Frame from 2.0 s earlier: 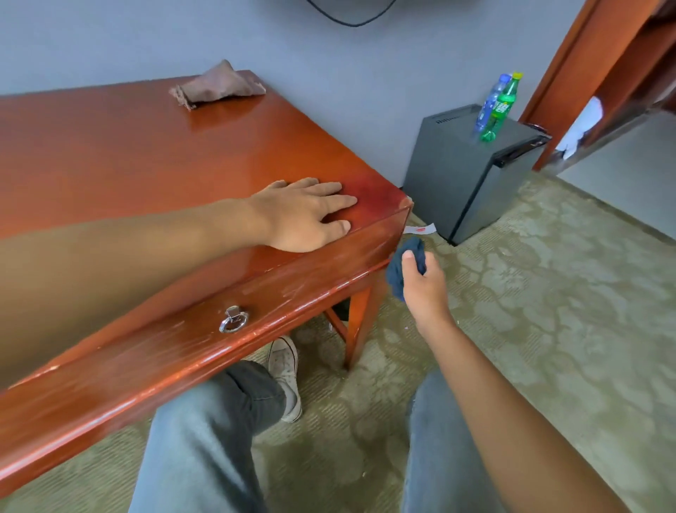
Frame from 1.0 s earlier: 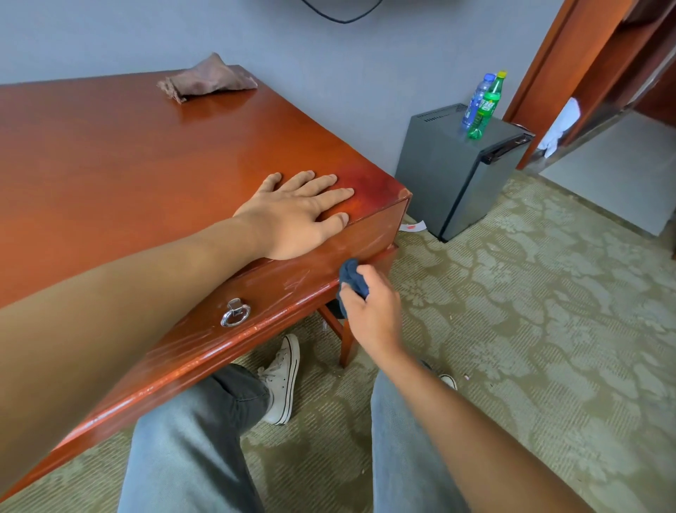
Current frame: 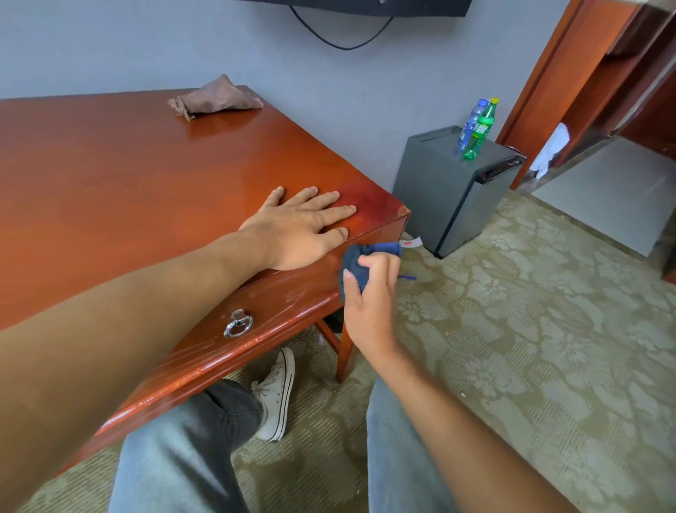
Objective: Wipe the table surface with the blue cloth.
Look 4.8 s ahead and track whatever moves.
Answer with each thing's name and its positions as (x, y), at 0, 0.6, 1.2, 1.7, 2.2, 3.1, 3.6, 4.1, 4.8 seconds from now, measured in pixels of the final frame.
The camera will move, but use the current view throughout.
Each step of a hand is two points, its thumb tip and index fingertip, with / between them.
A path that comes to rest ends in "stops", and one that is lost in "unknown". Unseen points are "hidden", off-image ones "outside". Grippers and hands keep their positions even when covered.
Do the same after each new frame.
blue cloth: (359, 267) (326, 273) (343, 284) (304, 295) (300, 289) (331, 295) (354, 285) (281, 330) (340, 310)
left hand: (345, 226)/(353, 202) (328, 226)/(351, 207) (325, 224)/(347, 209) (275, 234)/(291, 210) stops
right hand: (348, 274)/(356, 265) (311, 281)/(322, 263) (331, 288)/(343, 267) (299, 297)/(311, 283) (296, 284)/(306, 283) (333, 290)/(342, 295) (351, 285)/(364, 272) (283, 335)/(282, 317) (336, 306)/(352, 294)

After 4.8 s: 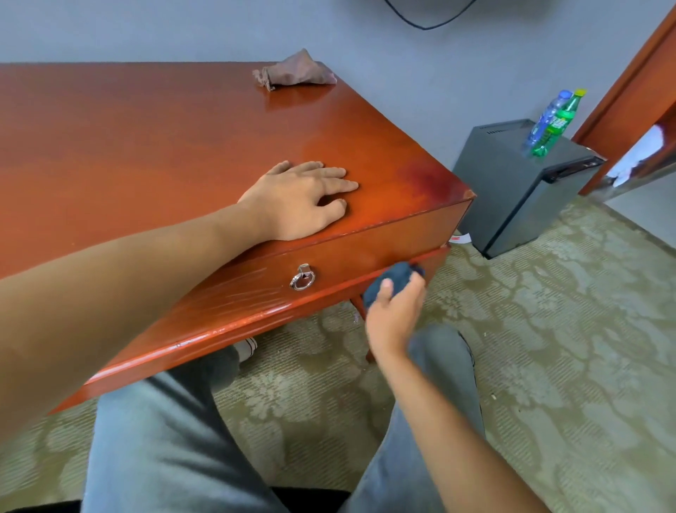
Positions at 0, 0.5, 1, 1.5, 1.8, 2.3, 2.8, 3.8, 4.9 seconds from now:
blue cloth: (391, 283) (297, 318) (385, 272) (343, 288) (257, 323) (182, 379) (230, 347) (285, 323) (48, 407)
left hand: (346, 200)/(357, 180) (344, 198)/(357, 178) (346, 198)/(356, 179) (240, 220)/(260, 188) (238, 220)/(256, 186) stops
right hand: (387, 279)/(404, 270) (296, 314)/(306, 302) (384, 267)/(389, 270) (335, 285)/(349, 281) (261, 323)/(257, 315) (200, 386)/(197, 373) (231, 339)/(242, 337) (281, 321)/(295, 307) (45, 426)/(41, 406)

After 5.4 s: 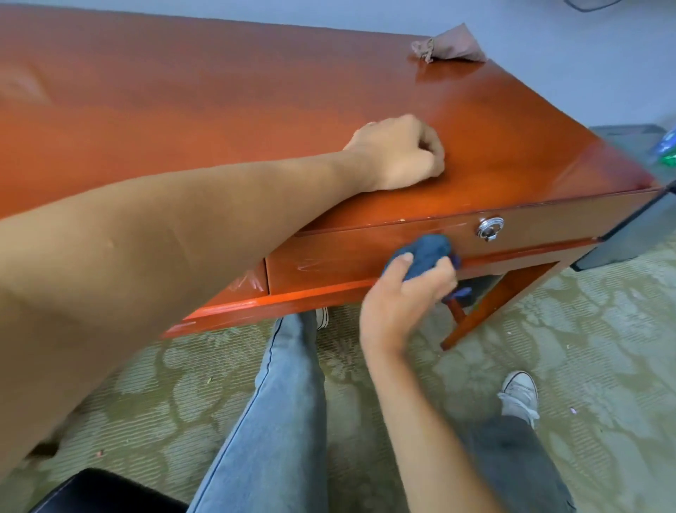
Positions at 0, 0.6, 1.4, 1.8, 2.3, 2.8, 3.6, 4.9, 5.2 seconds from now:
blue cloth: (425, 257) (436, 232) (323, 249) (420, 260) (432, 256) (445, 251) (512, 305) (605, 270) (534, 238)
left hand: (437, 162)/(439, 160) (367, 173)/(384, 146) (368, 174)/(384, 148) (376, 178)/(385, 149) (376, 182)/(385, 150) (386, 181)/(397, 151) (563, 215)/(608, 175) (608, 197)/(617, 170) (538, 210)/(559, 179)
right hand: (411, 253)/(429, 254) (424, 241)/(436, 241) (297, 248)/(334, 255) (433, 247)/(441, 263) (432, 239)/(449, 254) (450, 235)/(460, 250) (517, 313)/(533, 294) (649, 267)/(662, 258) (529, 237)/(545, 231)

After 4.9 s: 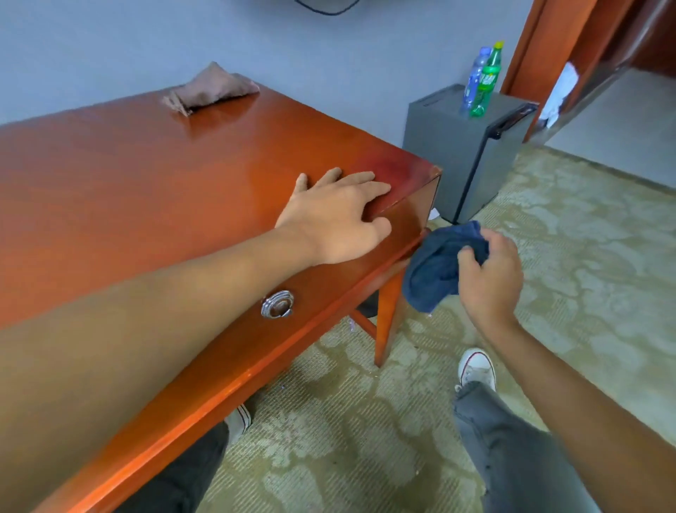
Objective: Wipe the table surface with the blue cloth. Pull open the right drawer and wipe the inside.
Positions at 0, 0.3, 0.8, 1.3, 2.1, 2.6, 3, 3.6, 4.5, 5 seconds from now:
blue cloth: (441, 264) (344, 285) (307, 345) (292, 369) (354, 487) outside outside (495, 490) (462, 456) (490, 403)
wooden drawer with ring pull: (277, 305) (277, 305) (277, 305) (244, 336) (259, 397) outside outside stops
left hand: (386, 216)/(390, 180) (312, 271)/(327, 222) (225, 325)/(256, 262) (217, 310)/(243, 307) (232, 305)/(254, 268) (254, 321)/(267, 259) (258, 330)/(268, 259) outside outside outside
right hand: (471, 249)/(478, 234) (338, 286)/(351, 272) (304, 306)/(310, 286) (265, 312)/(304, 296) (354, 419)/(348, 419) outside outside (461, 469)/(520, 455) (471, 483)/(479, 440) (491, 420)/(495, 376)

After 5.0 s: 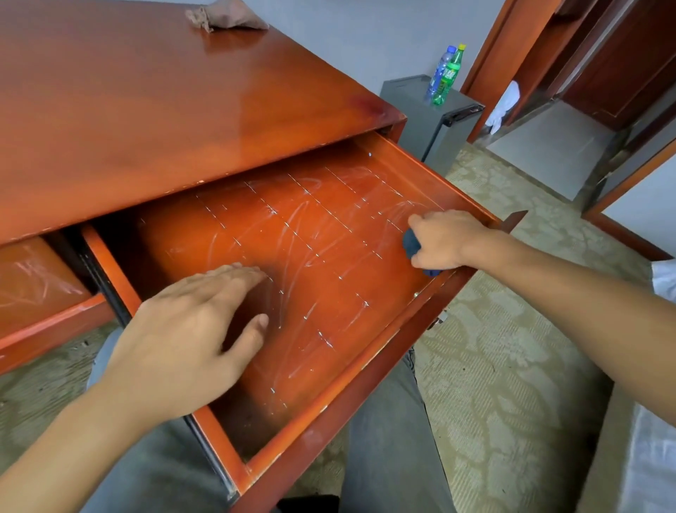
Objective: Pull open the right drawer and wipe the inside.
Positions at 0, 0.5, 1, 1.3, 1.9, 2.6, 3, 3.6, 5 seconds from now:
blue cloth: (416, 250) (384, 288) (293, 386) (272, 398) (307, 311) (231, 379) (156, 263) (220, 355) (211, 480)
left hand: (262, 321)/(259, 283) (220, 303)/(249, 280) (195, 326)/(247, 280) (193, 327)/(239, 282) (149, 338)/(137, 291) (178, 378)/(105, 279) (178, 383)/(114, 287) (186, 389)/(115, 288) (122, 305)/(169, 301)
right hand: (415, 256)/(421, 236) (385, 310)/(371, 291) (291, 411)/(278, 387) (271, 432)/(261, 399) (295, 331)/(289, 303) (214, 397)/(205, 367) (124, 259)/(130, 244) (174, 345)/(188, 348) (251, 473)/outside

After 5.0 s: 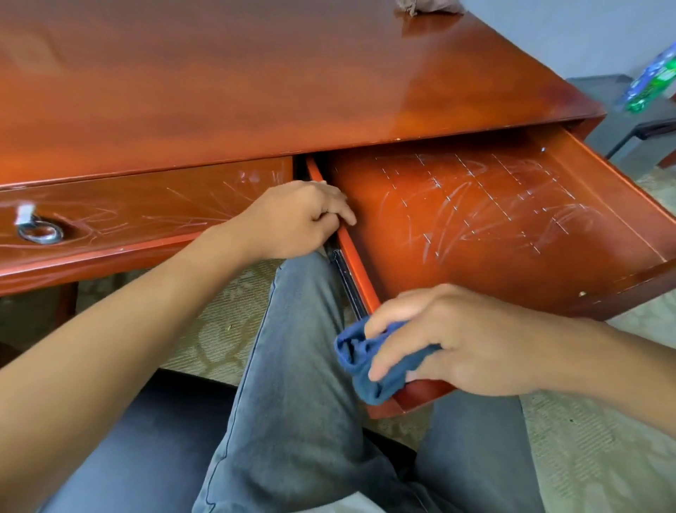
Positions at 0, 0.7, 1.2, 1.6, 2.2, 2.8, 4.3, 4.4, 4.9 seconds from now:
blue cloth: (378, 356) (445, 338) (558, 294) (421, 342) outside (654, 239) (555, 250) (540, 256) (485, 269)
wooden drawer with ring pull: (470, 238) (486, 250) (512, 244) (517, 231) (517, 231) (517, 231) (489, 234) (489, 234) (482, 226)
left hand: (330, 217)/(352, 228) (384, 261)/(354, 273) (432, 287)/(435, 296) (428, 305)/(422, 299) (455, 331)/(478, 316) (484, 326)/(510, 309) (402, 207)/(385, 238) (400, 206)/(383, 238) (380, 225)/(380, 240)
right hand: (405, 367)/(368, 373) (467, 349)/(432, 340) (572, 300)/(545, 283) (436, 378)/(446, 373) outside (674, 239)/(671, 246) (543, 255)/(538, 239) (531, 270)/(519, 252) (475, 273)/(462, 262)

